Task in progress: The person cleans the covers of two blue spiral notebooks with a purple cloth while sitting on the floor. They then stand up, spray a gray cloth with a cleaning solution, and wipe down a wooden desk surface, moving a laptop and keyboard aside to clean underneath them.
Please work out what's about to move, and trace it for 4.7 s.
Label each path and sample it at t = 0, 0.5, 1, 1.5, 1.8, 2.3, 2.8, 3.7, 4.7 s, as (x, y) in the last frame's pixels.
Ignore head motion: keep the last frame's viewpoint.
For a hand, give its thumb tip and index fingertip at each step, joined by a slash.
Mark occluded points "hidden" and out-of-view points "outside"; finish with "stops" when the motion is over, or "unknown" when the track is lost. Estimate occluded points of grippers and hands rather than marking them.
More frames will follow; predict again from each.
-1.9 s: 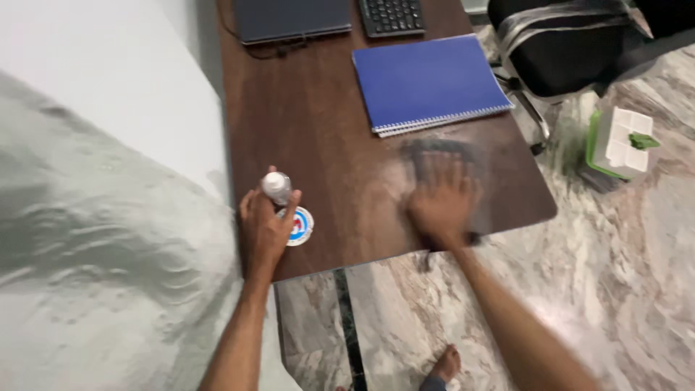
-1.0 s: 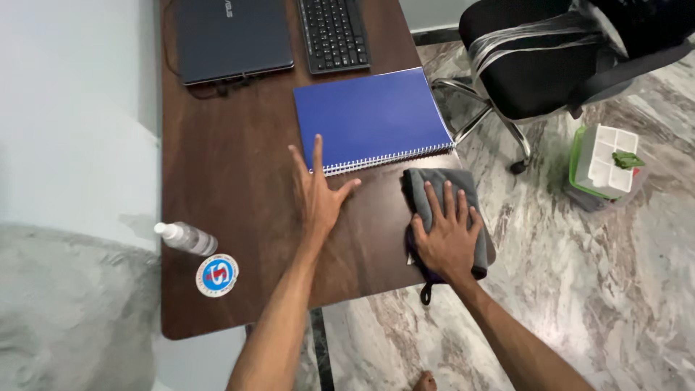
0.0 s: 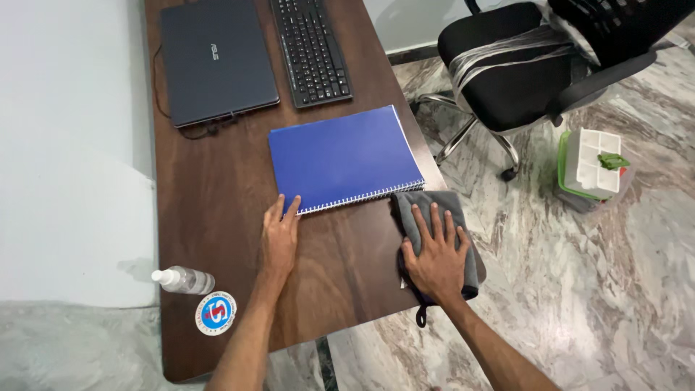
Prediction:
gray cleaning cloth: (437, 245) (436, 248) (438, 245) (440, 246) (439, 249) (436, 244) (351, 142) (394, 157) (396, 231)
clear spray bottle: (186, 281) (186, 281) (186, 281) (186, 281) (186, 281) (186, 281) (186, 281) (186, 281) (261, 303)
stack of blue spiral notebooks: (344, 160) (363, 164) (362, 158) (246, 175) (238, 182) (239, 184) (230, 187) (212, 186) (212, 186)
left hand: (298, 216)/(297, 196) (311, 191)/(302, 198) (374, 192)/(371, 168) (247, 218)/(250, 188) (260, 218)/(266, 180) (325, 209)/(314, 180) (313, 211)/(308, 189) (312, 205)/(298, 184) (253, 279)/(257, 276)
right hand: (405, 244)/(415, 207) (407, 244)/(417, 209) (409, 245)/(419, 208) (410, 245)/(420, 208) (410, 246)/(421, 209) (406, 244)/(414, 208) (331, 160)/(324, 127) (375, 170)/(367, 138) (414, 215)/(404, 203)

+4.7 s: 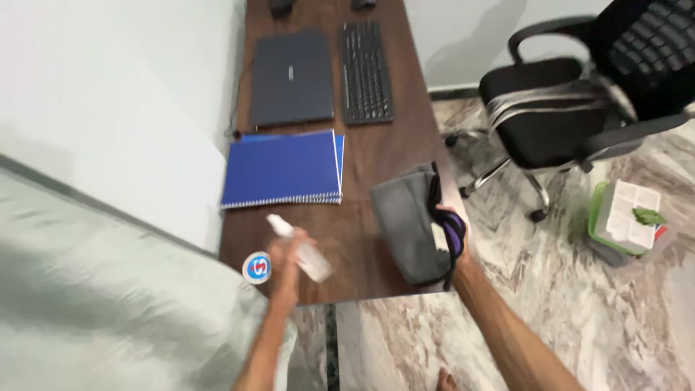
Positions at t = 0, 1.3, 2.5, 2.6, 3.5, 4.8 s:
gray cleaning cloth: (415, 226) (374, 153) (375, 119) (373, 116) (381, 110) (352, 271)
clear spray bottle: (302, 251) (576, 201) (502, 191) (499, 199) (497, 154) (283, 242)
left hand: (301, 231)/(303, 232) (317, 100)/(361, 96) (310, 21)/(394, 36) (309, 17)/(399, 33) (307, 10)/(387, 28) (328, 228)/(335, 233)
right hand: (431, 214)/(426, 205) outside (496, 203)/outside (479, 211)/(523, 13) (484, 174)/(552, 25) (425, 215)/(368, 226)

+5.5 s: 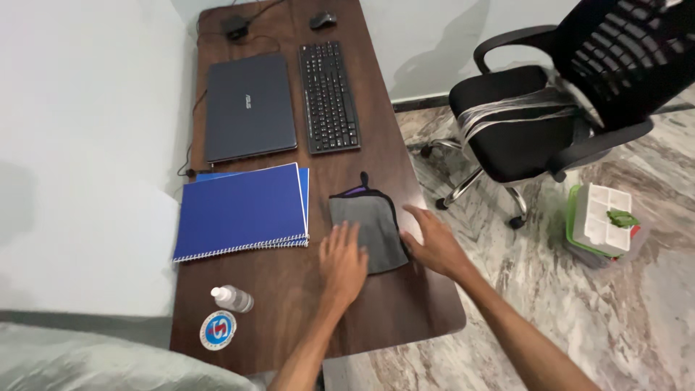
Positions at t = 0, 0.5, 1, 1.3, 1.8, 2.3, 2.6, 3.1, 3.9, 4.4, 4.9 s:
gray cleaning cloth: (369, 230) (348, 187) (367, 235) (384, 233) (386, 228) (396, 272) (410, 224) (414, 268) (408, 263) (398, 119) (388, 79)
left hand: (365, 250)/(355, 221) (374, 188)/(347, 162) (342, 225)/(323, 211) (330, 232)/(308, 212) (318, 231)/(305, 210) (314, 226)/(304, 208) (313, 231)/(300, 213) (313, 292)/(312, 267) (345, 232)/(341, 214) (357, 198)/(352, 186) (355, 198)/(349, 183)
right hand: (402, 234)/(406, 207) (407, 228)/(407, 204) (378, 215)/(388, 190) (359, 246)/(351, 211) (369, 239)/(351, 211) (375, 289)/(354, 256) (382, 217)/(388, 188) (381, 263)/(391, 236) (381, 258)/(385, 225) (376, 116)/(379, 91) (366, 76)/(368, 54)

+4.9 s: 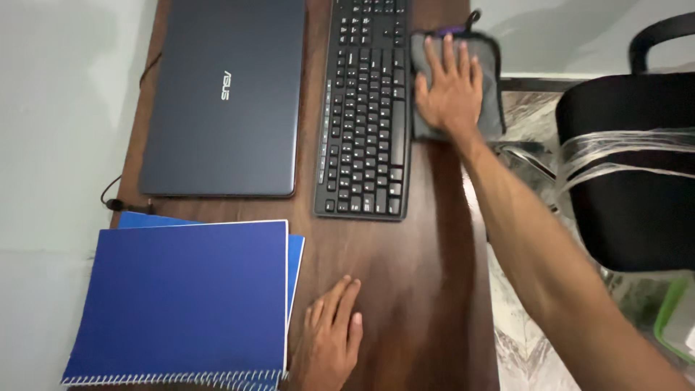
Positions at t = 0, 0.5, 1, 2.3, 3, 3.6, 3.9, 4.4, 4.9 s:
gray cleaning cloth: (456, 87) (409, 372) (377, 324) (448, 57) (446, 169) outside outside outside outside
left hand: (355, 314)/(350, 280) (332, 333)/(332, 293) (327, 346)/(310, 300) (421, 297)/(412, 249) (396, 273)/(396, 241) outside outside outside outside
right hand: (419, 74)/(430, 35) (360, 371)/(363, 321) (326, 329)/(324, 282) (415, 50)/(424, 8) (406, 162)/(417, 119) outside outside/(427, 351) outside/(431, 356) outside

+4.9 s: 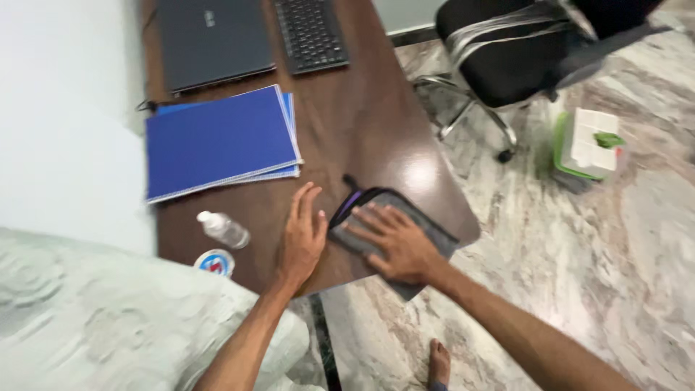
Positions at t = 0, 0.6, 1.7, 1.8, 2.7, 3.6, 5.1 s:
gray cleaning cloth: (393, 239) (372, 126) (409, 195) (414, 198) (418, 200) (409, 203) (370, 182)
stack of blue spiral notebooks: (221, 142) (221, 142) (224, 150) (229, 152) (387, 103) (369, 92) (300, 53)
left hand: (322, 214)/(318, 188) (308, 182)/(280, 163) (297, 168)/(291, 148) (296, 163)/(290, 146) (449, 138)/(427, 126) (349, 108)/(347, 105) (267, 279)/(205, 279)
right hand: (368, 257)/(349, 221) (342, 119)/(357, 89) (377, 201)/(376, 164) (379, 202)/(378, 165) (377, 208)/(378, 171) (373, 204)/(372, 166) (334, 187)/(336, 148)

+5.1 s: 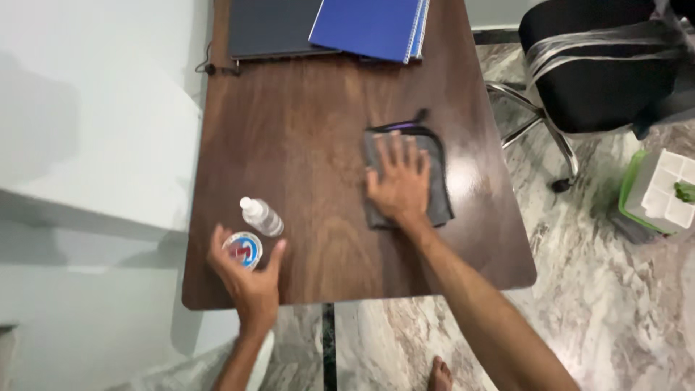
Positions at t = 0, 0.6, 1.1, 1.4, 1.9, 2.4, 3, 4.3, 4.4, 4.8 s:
gray cleaning cloth: (407, 176) (444, 215) (417, 215) (424, 198) (348, 237) (271, 250) (227, 281) (301, 225) (272, 201) (300, 176)
clear spray bottle: (262, 217) (306, 142) (421, 115) (414, 111) stops
left hand: (283, 247)/(226, 232) (325, 164)/(303, 160) (431, 137)/(410, 109) (404, 178)/(383, 154) (382, 225)/(354, 195) (311, 258)/(274, 215) (261, 285)/(231, 243) (336, 225)/(310, 184) (306, 199)/(279, 161) (337, 171)/(306, 139)
right hand: (370, 172)/(380, 133) (404, 209)/(416, 169) (386, 226)/(376, 191) (385, 203)/(386, 167) (384, 223)/(382, 198) (377, 227)/(381, 194) (380, 236)/(383, 200) (382, 234)/(388, 198) (383, 235)/(391, 199) (381, 240)/(388, 203)

